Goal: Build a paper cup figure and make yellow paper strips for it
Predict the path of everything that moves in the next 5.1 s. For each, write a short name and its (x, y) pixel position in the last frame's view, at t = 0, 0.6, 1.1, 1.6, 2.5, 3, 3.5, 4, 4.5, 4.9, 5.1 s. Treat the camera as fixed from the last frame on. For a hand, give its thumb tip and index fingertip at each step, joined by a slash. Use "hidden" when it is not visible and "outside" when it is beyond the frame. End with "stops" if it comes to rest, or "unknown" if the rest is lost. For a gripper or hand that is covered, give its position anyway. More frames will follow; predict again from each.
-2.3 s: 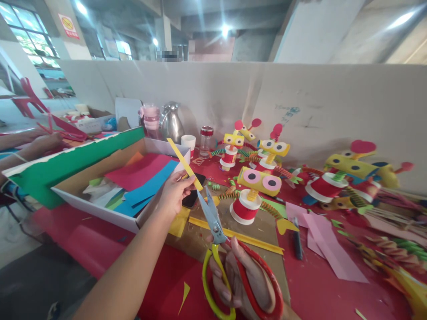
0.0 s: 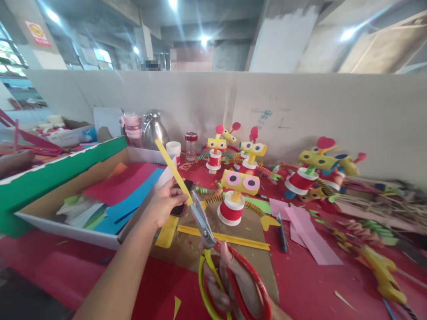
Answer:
bunch of yellow paper strips: (173, 170) (176, 170) (175, 173) (173, 173) (171, 173) (180, 173) (179, 174) (175, 174) (183, 181) (180, 180) (183, 183)
left hand: (193, 196)/(187, 180) (189, 197)/(182, 184) (187, 189)/(183, 184) (186, 189)/(183, 182) (185, 189)/(182, 183) (190, 195)/(186, 184) (195, 200)/(192, 196) (191, 199)/(186, 202) (190, 199)/(188, 197) (188, 199)/(187, 197) (186, 195)/(186, 196)

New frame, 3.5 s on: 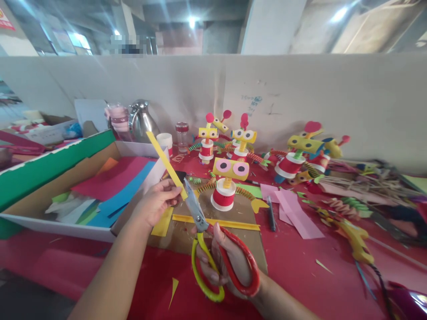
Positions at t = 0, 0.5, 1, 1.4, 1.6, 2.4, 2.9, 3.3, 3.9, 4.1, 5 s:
scissors with red and yellow handles: (205, 229) (204, 231) (203, 231) (203, 232) (202, 232) (202, 229) (203, 230) (205, 230) (204, 232) (204, 230) (199, 221)
bunch of yellow paper strips: (167, 164) (164, 165) (172, 172) (170, 170) (172, 174) (171, 174) (169, 174) (164, 170) (145, 218) (178, 218) (182, 198)
left hand: (185, 189)/(182, 186) (181, 188)/(177, 192) (181, 189)/(179, 187) (179, 189)/(178, 187) (177, 185)/(177, 186) (180, 188)/(179, 188) (183, 189)/(177, 193) (180, 186)/(176, 189) (159, 173)/(162, 172) (169, 177)/(164, 171) (180, 190)/(180, 191)
right hand: (217, 220)/(192, 229) (213, 225)/(193, 233) (211, 226)/(192, 235) (210, 226)/(192, 234) (211, 228)/(194, 236) (209, 227)/(193, 233) (210, 224)/(194, 232) (212, 224)/(196, 232) (213, 225)/(194, 235) (206, 233)/(193, 233) (177, 226)/(184, 209)

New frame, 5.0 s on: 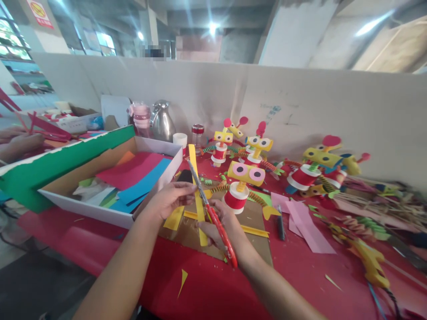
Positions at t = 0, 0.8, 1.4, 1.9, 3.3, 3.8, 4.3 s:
scissors with red and yellow handles: (214, 219) (227, 235) (227, 243) (227, 240) (227, 237) (231, 236) (233, 236)
bunch of yellow paper strips: (198, 196) (171, 168) (168, 165) (179, 169) (182, 168) (183, 170) (171, 163)
left hand: (197, 187)/(196, 188) (185, 180)/(183, 177) (186, 179)/(186, 179) (192, 181)/(190, 182) (200, 194)/(197, 189) (199, 195)/(197, 190) (193, 185)/(192, 184)
right hand: (194, 221)/(200, 206) (243, 233)/(216, 237) (240, 238)/(212, 248) (240, 234)/(210, 248) (242, 230)/(215, 241) (244, 228)/(219, 239) (244, 233)/(223, 243)

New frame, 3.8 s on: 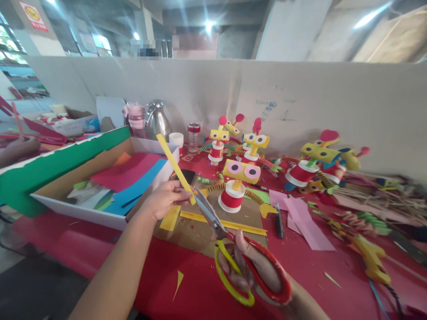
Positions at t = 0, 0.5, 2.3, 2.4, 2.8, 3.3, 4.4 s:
scissors with red and yellow handles: (225, 236) (228, 236) (210, 227) (207, 225) (211, 229) (216, 230) (213, 232)
bunch of yellow paper strips: (177, 170) (165, 163) (179, 170) (175, 170) (178, 168) (175, 167) (161, 167)
left hand: (194, 195)/(193, 190) (188, 185)/(186, 184) (188, 185)/(184, 185) (185, 185)/(182, 184) (187, 187)/(185, 186) (183, 181)/(181, 180) (178, 176)/(175, 177)
right hand: (239, 228)/(214, 239) (239, 232)/(218, 244) (222, 218)/(199, 228) (220, 217)/(198, 227) (227, 220)/(200, 229) (227, 222)/(205, 231) (227, 223)/(203, 236)

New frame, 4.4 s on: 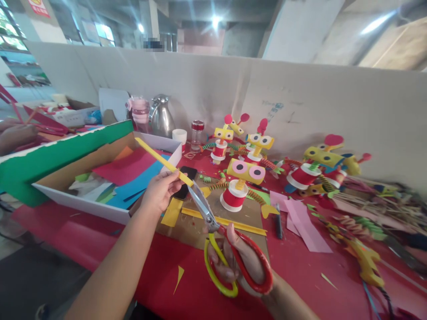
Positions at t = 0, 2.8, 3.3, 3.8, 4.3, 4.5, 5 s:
bunch of yellow paper strips: (165, 163) (190, 178) (187, 176) (196, 182) (191, 182) (191, 182) (194, 188)
left hand: (181, 173)/(178, 174) (194, 183)/(191, 181) (191, 182)/(187, 182) (195, 187)/(194, 184) (190, 182)/(188, 182) (190, 180)/(190, 178) (194, 185)/(195, 187)
right hand: (230, 221)/(205, 233) (228, 224)/(206, 228) (228, 227)/(208, 229) (232, 219)/(206, 227) (229, 222)/(207, 228) (230, 222)/(208, 230) (227, 218)/(206, 224)

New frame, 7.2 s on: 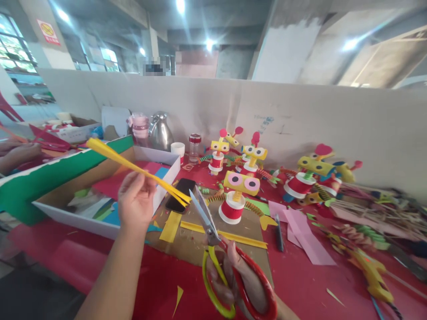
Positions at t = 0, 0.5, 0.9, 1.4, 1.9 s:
bunch of yellow paper strips: (139, 171) (176, 184) (177, 183) (182, 185) (188, 181)
left hand: (145, 173)/(144, 173) (178, 184)/(172, 174) (177, 186)/(172, 173) (181, 186)/(178, 175) (191, 193)/(191, 183)

